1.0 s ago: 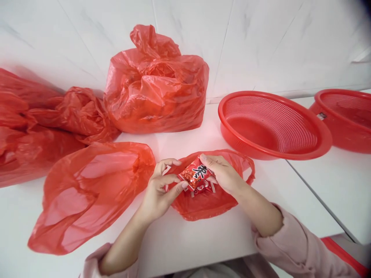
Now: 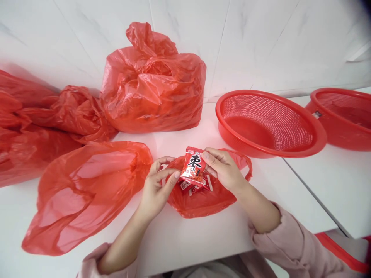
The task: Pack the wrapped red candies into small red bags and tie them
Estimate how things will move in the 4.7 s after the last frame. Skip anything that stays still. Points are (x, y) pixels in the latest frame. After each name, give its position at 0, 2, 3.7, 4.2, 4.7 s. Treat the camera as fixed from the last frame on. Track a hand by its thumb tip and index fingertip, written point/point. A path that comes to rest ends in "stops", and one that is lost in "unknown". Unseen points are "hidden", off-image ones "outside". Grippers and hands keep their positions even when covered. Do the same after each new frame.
small red plastic bag: (208, 192) (245, 220) (234, 191) (194, 205) (192, 190)
left hand: (179, 173)/(184, 175) (123, 143)/(135, 143) (204, 256)/(229, 243) (185, 229)/(186, 243) unknown
right hand: (202, 152)/(210, 167) (313, 107)/(311, 124) (313, 180)/(290, 152) (233, 199)/(237, 210) (221, 176)/(219, 171)

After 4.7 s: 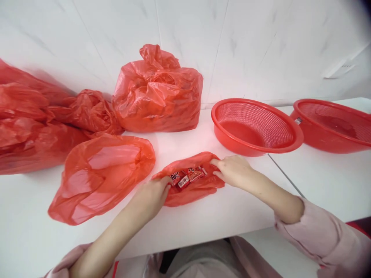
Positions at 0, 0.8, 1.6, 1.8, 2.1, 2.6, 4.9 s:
small red plastic bag: (189, 181) (191, 176) (190, 177) (189, 179) (189, 171) (188, 170) (203, 169)
right hand: (215, 169)/(213, 165) (207, 165)/(205, 165) (202, 184)/(211, 180) (206, 192)/(200, 174) (202, 168)/(192, 161) (189, 179)/(186, 178) (284, 112)/(276, 113)

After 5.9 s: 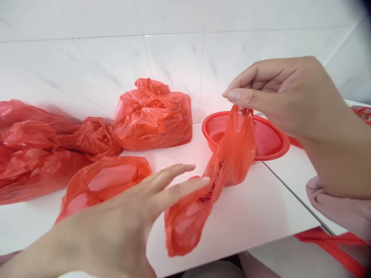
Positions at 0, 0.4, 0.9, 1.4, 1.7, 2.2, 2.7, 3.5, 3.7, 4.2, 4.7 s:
small red plastic bag: (214, 178) (210, 176) (192, 213) (178, 192) (185, 185) (186, 196) (180, 193) (185, 201) stops
left hand: outside/(194, 175) (185, 145)/(194, 169) (210, 165)/(213, 176) (192, 155)/(196, 169) (190, 170)/(192, 176) (178, 170)/(187, 158) (147, 190)/(152, 192) (170, 185)/(168, 194) (170, 185)/(169, 194) (172, 187)/(172, 195) (170, 191)/(170, 196)
right hand: (229, 94)/(226, 101) (226, 102)/(224, 110) (142, 155)/(138, 157) (202, 173)/(207, 172) (191, 148)/(179, 152) (200, 164)/(193, 168) (214, 170)/(215, 179) (198, 177)/(193, 179) (197, 178)/(195, 184) stops

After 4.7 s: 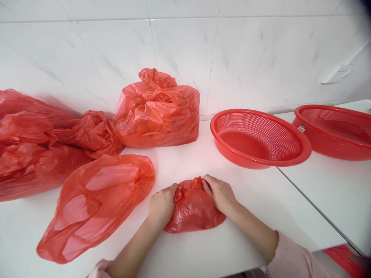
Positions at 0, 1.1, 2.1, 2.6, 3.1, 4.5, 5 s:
small red plastic bag: (193, 207) (181, 210) (196, 202) (197, 190) (195, 200) (174, 167) (174, 167)
red plastic colander: (260, 139) (260, 139) (260, 139) (260, 139) (260, 139) (260, 139) (263, 130)
red plastic colander with sticker: (336, 131) (336, 131) (336, 131) (336, 131) (336, 131) (354, 130) (352, 163)
left hand: (174, 195)/(174, 200) (152, 179)/(158, 201) (197, 182)/(199, 187) (198, 188)/(196, 190) unknown
right hand: (204, 181)/(205, 189) (212, 159)/(211, 172) (204, 176)/(205, 173) (206, 187)/(204, 188) (199, 180)/(194, 176) (350, 147)/(364, 138) unknown

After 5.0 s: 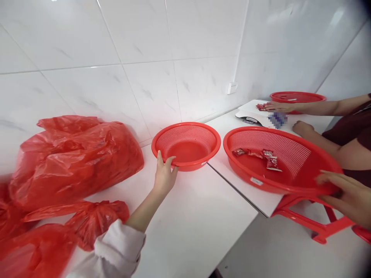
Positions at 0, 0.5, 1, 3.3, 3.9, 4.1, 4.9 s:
small red plastic bag: (35, 253) (35, 253) (35, 253) (35, 253) outside outside (124, 249)
red plastic colander: (186, 146) (216, 129) (241, 129) stops
red plastic colander with sticker: (244, 153) (243, 205) (174, 158) (170, 155) stops
red and white wrapped candy: hidden (237, 189) (183, 159) (180, 158) stops
left hand: (178, 165)/(177, 158) (185, 149)/(185, 134) (39, 240)/(49, 218) unknown

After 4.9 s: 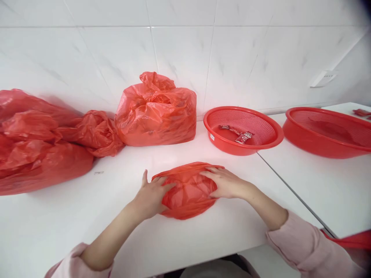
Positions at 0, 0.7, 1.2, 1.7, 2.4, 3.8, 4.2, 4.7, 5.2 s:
small red plastic bag: (187, 190) (189, 182) stops
red and white wrapped candy: (243, 137) (243, 137) (239, 131) (234, 122) (185, 138) (186, 136) (187, 137) (189, 147) (197, 165)
left hand: (166, 204)/(178, 185) (166, 171)/(167, 169) (165, 170)/(165, 168) (168, 158)/(169, 155) (183, 136)/(184, 139) (183, 142)/(174, 153) (183, 145)/(176, 155) (169, 144)/(177, 140) (169, 138)/(170, 137)
right hand: (209, 196)/(199, 173) (244, 132)/(242, 130) (236, 136)/(237, 135) (231, 125)/(228, 122) (193, 132)/(189, 133) (197, 135)/(207, 151) (196, 137)/(207, 152) (202, 142)/(201, 143) (207, 156)/(203, 159)

